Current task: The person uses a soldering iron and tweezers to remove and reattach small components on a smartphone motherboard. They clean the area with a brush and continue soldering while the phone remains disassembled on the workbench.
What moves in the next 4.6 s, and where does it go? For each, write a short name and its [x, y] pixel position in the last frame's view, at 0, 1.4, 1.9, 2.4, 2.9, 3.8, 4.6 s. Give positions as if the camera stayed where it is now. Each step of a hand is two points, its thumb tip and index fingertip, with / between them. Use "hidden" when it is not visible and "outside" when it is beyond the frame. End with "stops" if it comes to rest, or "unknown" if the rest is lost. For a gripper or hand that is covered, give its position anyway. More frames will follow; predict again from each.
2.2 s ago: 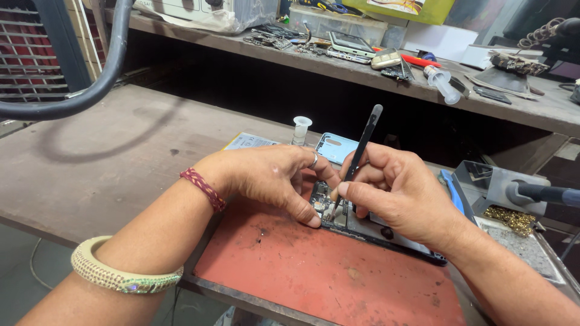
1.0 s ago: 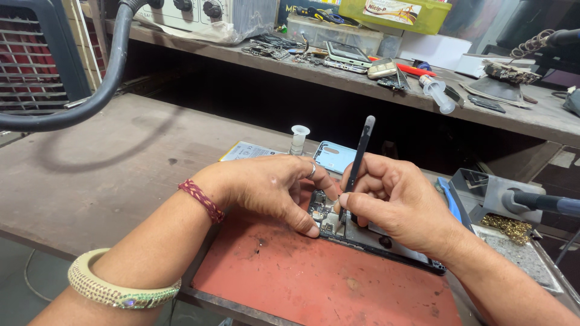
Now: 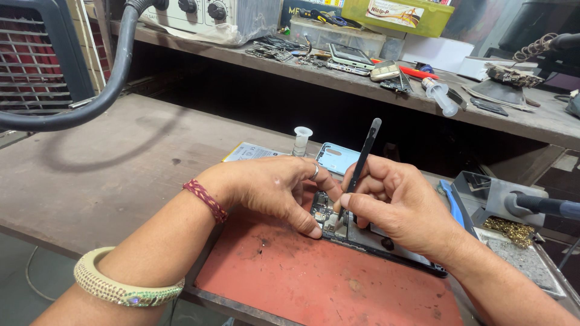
black tweezers: [358, 171] [354, 171] [356, 170] [360, 162] [373, 145] [326, 175] [340, 181]
left hand: [316, 241]/[342, 209] [316, 240]/[339, 208] [320, 220]/[336, 202] [308, 185]/[333, 184] [318, 172]/[322, 168] [306, 170]/[319, 163] [326, 164]/[329, 158]
right hand: [342, 203]/[341, 192] [342, 200]/[346, 198] [342, 202]/[339, 195] [342, 192]/[336, 179] [359, 173]/[353, 161] [340, 192]/[334, 176] [450, 192]/[446, 189]

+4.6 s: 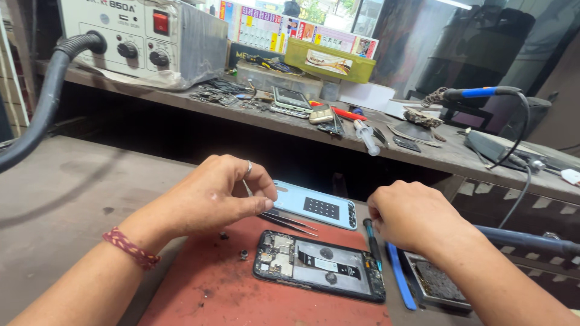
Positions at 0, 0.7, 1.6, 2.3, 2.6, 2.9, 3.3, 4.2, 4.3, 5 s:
blue cleaning brush: [400, 273] [400, 273] hidden [318, 228] [306, 261] [310, 261] [311, 261] [314, 260] [314, 262] [320, 248]
left hand: [268, 207]/[272, 200] [294, 220]/[294, 210] [275, 228]/[275, 217] [258, 259]/[264, 221] [250, 275]/[272, 225] [246, 272]/[275, 229] [244, 273]/[274, 228] [245, 272]/[271, 229] stops
right hand: [382, 223]/[379, 220] [392, 230]/[392, 230] [384, 221]/[389, 222] [330, 240]/[321, 226] [319, 272]/[303, 258] [322, 270]/[299, 258] [320, 273]/[296, 259] [327, 273]/[305, 258] [322, 275]/[303, 259] [325, 260]/[301, 246]

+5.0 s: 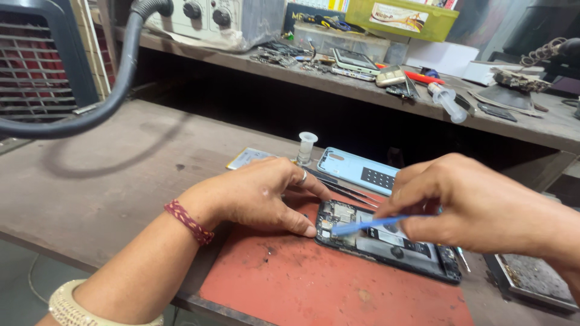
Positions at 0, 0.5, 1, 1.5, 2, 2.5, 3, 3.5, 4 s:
blue cleaning brush: [388, 221] [370, 203] [378, 202] [374, 191] [377, 195] [378, 180] [369, 180] [366, 186] [368, 177]
tiny camera module with copper connector: hidden [304, 217] hidden hidden hidden [307, 193] [303, 189] [299, 185] [296, 207]
left hand: [305, 235]/[329, 199] [294, 225]/[302, 208] [308, 184]/[300, 187] [312, 187]/[304, 197] [311, 192]/[303, 199] [307, 184]/[300, 197] [303, 182]/[300, 193] [305, 173]/[298, 189] [285, 192]/[285, 188]
right hand: [395, 234]/[366, 217] [379, 216]/[359, 201] [379, 212]/[355, 195] [371, 205]/[350, 190] [367, 208]/[347, 193] [384, 196]/[359, 177] [371, 197]/[346, 177] [367, 203]/[343, 184] [370, 192]/[346, 173]

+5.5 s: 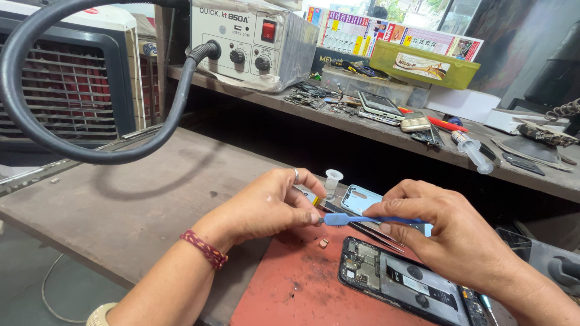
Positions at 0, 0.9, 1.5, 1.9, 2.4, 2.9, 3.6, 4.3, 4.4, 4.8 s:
blue cleaning brush: [391, 219] [389, 222] [395, 221] [404, 214] [424, 186] [481, 242] [527, 307] stops
black and teal screwdriver: [485, 300] [485, 300] [485, 300] [485, 300] [485, 300] [485, 300] [485, 300] [494, 281] [495, 279] [474, 251]
tiny black phone component: [320, 221] [313, 225] [308, 227] [309, 233] stops
left hand: [312, 218]/[318, 200] [318, 221]/[327, 183] [301, 225]/[318, 190] [301, 219]/[322, 192] [352, 200]/[356, 181] [382, 203]/[386, 191] [375, 222]/[391, 210] [371, 217]/[383, 208] [374, 216]/[383, 206] [374, 216]/[382, 203]
right hand: [384, 233]/[368, 214] [381, 234]/[364, 218] [389, 239]/[367, 215] [393, 227]/[379, 210] [411, 202]/[407, 185] [444, 220]/[444, 196] [482, 254]/[469, 241] [458, 245]/[481, 247] [454, 239]/[475, 242] [426, 208]/[445, 215]

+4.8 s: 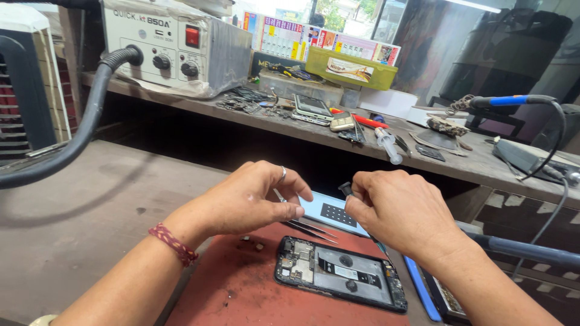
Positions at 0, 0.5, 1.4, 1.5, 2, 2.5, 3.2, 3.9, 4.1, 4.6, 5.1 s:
black tweezers: [301, 227] [301, 227] [301, 227] [301, 227] [289, 223] [311, 183] [317, 200] [312, 205] [313, 206] [316, 201] [318, 201]
black and teal screwdriver: [375, 237] [329, 220] hidden hidden hidden [355, 244] stops
left hand: [302, 214]/[310, 201] [288, 203]/[290, 195] [285, 218]/[290, 208] [285, 218]/[289, 207] [279, 207]/[281, 200] [274, 221]/[280, 214] [277, 259]/[293, 236] [276, 261]/[291, 238] [276, 261]/[292, 238] [277, 263]/[290, 241] [276, 263]/[284, 250]
right hand: [349, 201]/[366, 206] [317, 223]/[320, 210] [314, 233]/[320, 217] [301, 236]/[307, 214] [303, 236]/[307, 231] [310, 197]/[307, 189] [308, 218]/[307, 219] [302, 225]/[300, 225] [303, 225]/[299, 224] [305, 220]/[303, 218] [308, 217]/[304, 214]

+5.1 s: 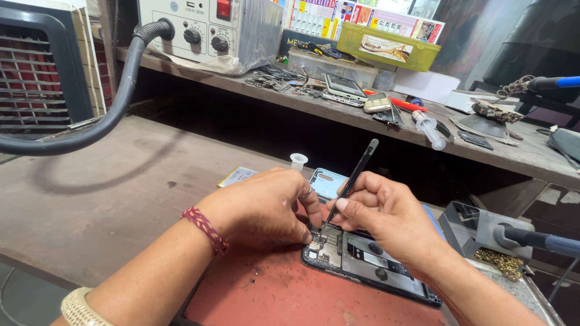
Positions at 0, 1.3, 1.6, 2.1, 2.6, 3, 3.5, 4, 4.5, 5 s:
black tweezers: [349, 185] [357, 182] [374, 180] [392, 169] [377, 191] [379, 199] [384, 213] [390, 234] stops
grey-blue soldering iron: [546, 241] [546, 241] [546, 241] [546, 241] [546, 241] [546, 241] [554, 225] outside outside [551, 279]
left hand: [305, 245]/[312, 232] [313, 233]/[320, 213] [337, 190]/[334, 174] [381, 161]/[380, 156] [346, 191]/[356, 183] [333, 205]/[343, 206] [406, 216]/[419, 210] [451, 237]/[455, 224] [458, 249]/[460, 237] [475, 275]/[479, 231]
right hand: [339, 200]/[334, 198] [346, 198]/[341, 195] [362, 196]/[354, 189] [365, 191]/[352, 183] [387, 211]/[385, 206] [456, 235]/[448, 244] [545, 239]/[573, 228] outside outside [564, 290]/[572, 271]

